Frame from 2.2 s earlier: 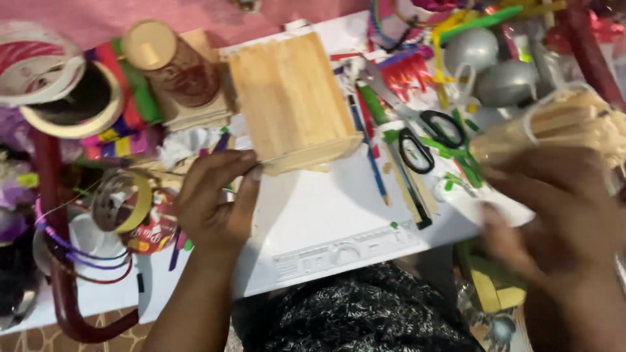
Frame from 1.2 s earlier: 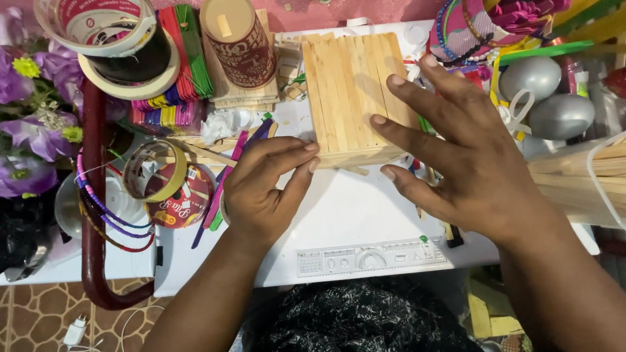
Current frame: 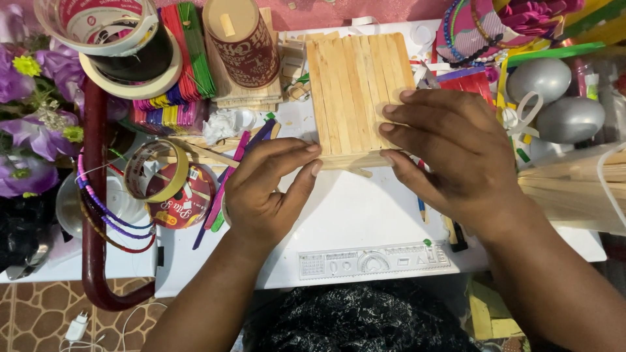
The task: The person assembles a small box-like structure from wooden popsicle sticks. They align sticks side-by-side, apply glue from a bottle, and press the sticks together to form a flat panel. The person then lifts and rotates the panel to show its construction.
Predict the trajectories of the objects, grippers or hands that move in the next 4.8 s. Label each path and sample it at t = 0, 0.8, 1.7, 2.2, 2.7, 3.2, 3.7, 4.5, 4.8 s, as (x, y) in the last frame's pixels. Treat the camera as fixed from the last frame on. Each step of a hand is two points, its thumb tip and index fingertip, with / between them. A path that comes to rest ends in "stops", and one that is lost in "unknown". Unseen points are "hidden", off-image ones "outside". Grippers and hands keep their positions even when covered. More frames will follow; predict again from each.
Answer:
popsicle stick box structure: (362, 100) (364, 85) (369, 55) (368, 57) (368, 64) (364, 64) (372, 90) (336, 154) (328, 173)
left hand: (315, 162)/(313, 150) (366, 176)/(357, 155) (392, 145)/(384, 146) (389, 148)/(386, 146) (315, 144)/(345, 123) (329, 145)/(367, 120) (311, 177)/(309, 143) (361, 272)/(370, 218) (397, 287)/(412, 232)
right hand: (385, 151)/(385, 131) (395, 154)/(399, 129) (396, 151)/(396, 132) (397, 151)/(395, 134) (404, 152)/(399, 133) (421, 157)/(419, 137) (453, 164)/(451, 149) (426, 143)/(421, 119) (420, 119)/(403, 100)

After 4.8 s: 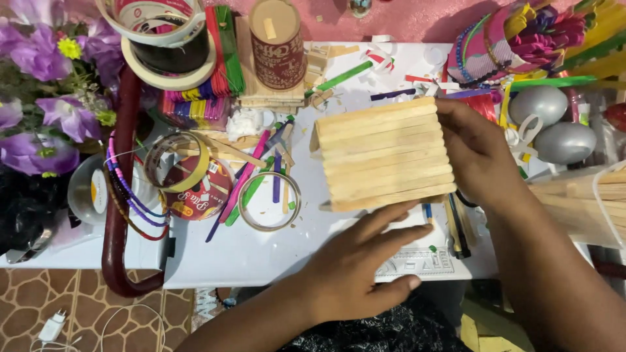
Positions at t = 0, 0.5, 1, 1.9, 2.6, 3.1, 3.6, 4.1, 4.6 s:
popsicle stick box structure: (383, 154) (384, 154) (413, 147) (412, 144) (405, 147) (383, 148) (402, 144) (406, 130) (406, 135)
single plain popsicle stick: hidden hidden hidden hidden hidden hidden hidden (470, 163) (434, 160)
left hand: (412, 279)/(428, 227) (431, 334)/(461, 292) (405, 243)/(409, 206) (406, 230)/(454, 91) (372, 213)/(439, 97) (341, 216)/(404, 102) (398, 146)/(433, 78) (428, 174)/(432, 83) (421, 162)/(420, 91)
right hand: (437, 126)/(421, 108) (457, 124)/(437, 106) (475, 208)/(472, 197) (618, 215)/(615, 199) unknown

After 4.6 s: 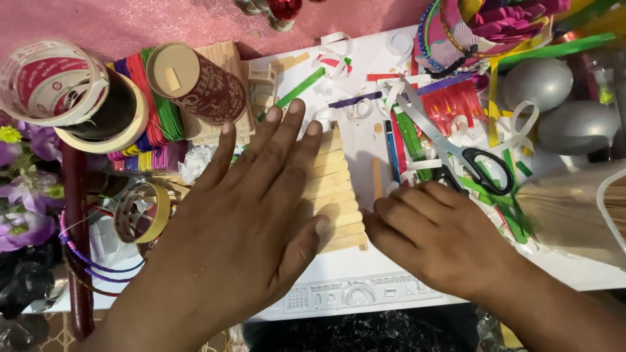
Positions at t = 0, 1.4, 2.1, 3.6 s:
popsicle stick box structure: (301, 194) (278, 207) stops
single plain popsicle stick: (378, 191) (372, 176) (380, 170) (323, 200)
left hand: (326, 220)/(320, 132) (324, 269)/(326, 182) (336, 284)/(329, 182) (339, 303)/(321, 178)
right hand: (377, 223)/(369, 219) (382, 190)/(355, 175) (391, 191)/(376, 174) (326, 281)/(325, 271)

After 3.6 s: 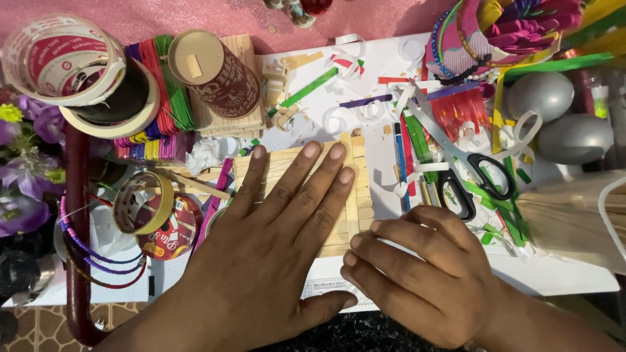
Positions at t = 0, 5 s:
popsicle stick box structure: (305, 200) (297, 211)
single plain popsicle stick: (350, 194) (348, 212)
left hand: (359, 297)/(351, 172) (351, 261)/(342, 193)
right hand: (351, 273)/(351, 263) outside

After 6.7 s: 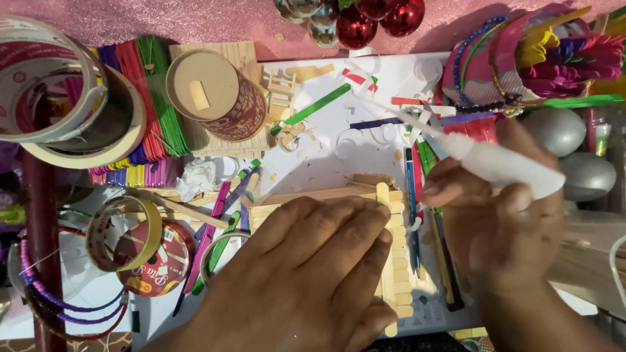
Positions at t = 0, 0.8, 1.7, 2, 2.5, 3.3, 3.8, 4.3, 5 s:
white glue bottle with thin nozzle: (504, 166) (614, 158) (593, 180) (593, 182) (595, 210) (590, 210) stops
left hand: (400, 306)/(386, 234) (395, 304)/(381, 234) (397, 305)/(381, 234) (394, 304)/(382, 232) (393, 298)/(380, 233) stops
right hand: (520, 197)/(505, 124) (620, 178)/(592, 179) outside/(575, 151) outside/(576, 156) outside/(576, 180) outside/(567, 174) outside/(564, 173) outside/(560, 167) outside/(560, 170)

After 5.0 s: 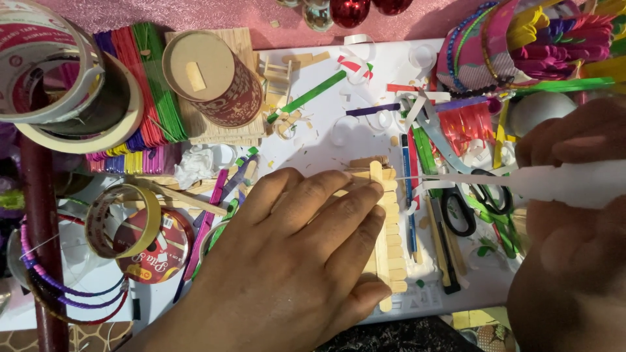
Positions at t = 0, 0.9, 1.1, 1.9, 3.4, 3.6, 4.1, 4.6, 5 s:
popsicle stick box structure: (327, 234) (327, 233) (327, 233) (328, 232) (339, 231) (345, 229) stops
single plain popsicle stick: (380, 237) (381, 236) (381, 236) (382, 235) (392, 233) stops
white glue bottle with thin nozzle: (579, 183) (578, 186) (577, 187) (582, 202) (601, 203) (592, 204) (585, 210) (583, 199) (582, 195)
left hand: (388, 274)/(376, 210) (388, 274)/(378, 211) (390, 274)/(378, 210) (388, 272)/(377, 211) (405, 281)/(385, 214) stops
right hand: (618, 193)/(553, 148) outside/(557, 155) (622, 204)/(553, 153) outside/(553, 172) outside/(583, 171) outside/(576, 181) outside/(564, 183) outside/(560, 173) outside/(561, 169)

